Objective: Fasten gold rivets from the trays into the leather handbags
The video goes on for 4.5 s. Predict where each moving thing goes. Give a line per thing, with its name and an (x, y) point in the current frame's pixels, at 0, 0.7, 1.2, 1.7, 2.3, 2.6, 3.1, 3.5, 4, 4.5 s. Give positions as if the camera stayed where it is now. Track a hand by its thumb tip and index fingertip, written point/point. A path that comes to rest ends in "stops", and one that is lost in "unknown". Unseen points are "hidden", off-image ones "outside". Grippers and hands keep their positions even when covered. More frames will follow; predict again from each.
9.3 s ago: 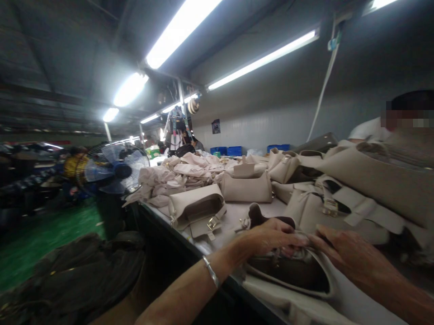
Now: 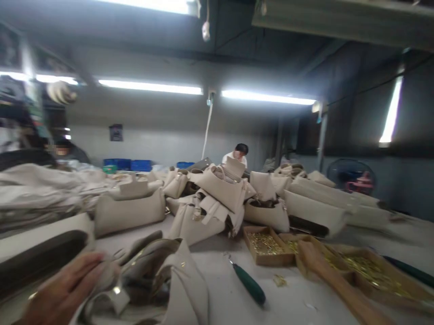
beige leather handbag: hidden (137, 288) (136, 303) (123, 307) (93, 317) (91, 315) (94, 321) (98, 319) (107, 322) (122, 322)
small gold rivet: hidden hidden hidden (188, 246) (80, 262) (78, 261) (80, 265) (84, 259) hidden hidden

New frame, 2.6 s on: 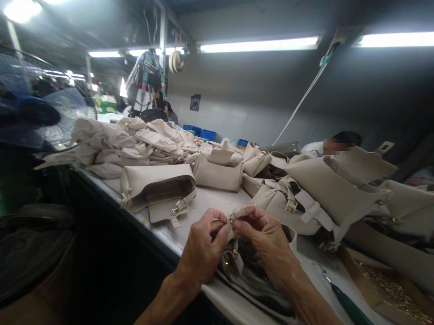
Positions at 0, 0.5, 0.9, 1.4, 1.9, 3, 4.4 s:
beige leather handbag: (250, 275) (250, 281) (251, 280) (253, 285) (257, 289) (268, 283) (274, 293)
left hand: (231, 224)/(228, 224) (233, 227)/(233, 221) (231, 226)/(233, 220) (229, 243)/(235, 222) (221, 236)/(227, 226) (227, 229)/(228, 219) (232, 231)/(234, 231)
right hand: (233, 220)/(237, 218) (234, 225)/(238, 223) (231, 220)/(236, 220) (239, 227)/(239, 230) (238, 241)/(240, 244) (251, 234)/(253, 237) (235, 246)/(235, 248)

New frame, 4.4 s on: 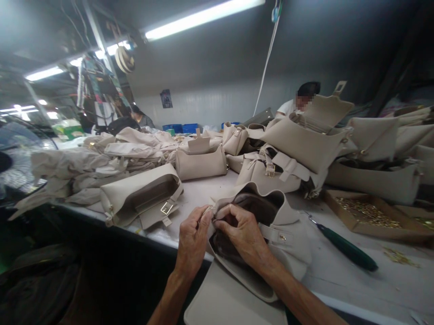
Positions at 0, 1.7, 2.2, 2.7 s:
beige leather handbag: (256, 248) (247, 262) (255, 278) (239, 298)
left hand: (210, 210)/(215, 209) (224, 131)/(220, 137) (243, 215)/(245, 223) (243, 223)/(240, 243)
right hand: (217, 222)/(218, 223) (269, 206)/(258, 208) (280, 214)/(265, 208) (275, 274)/(260, 248)

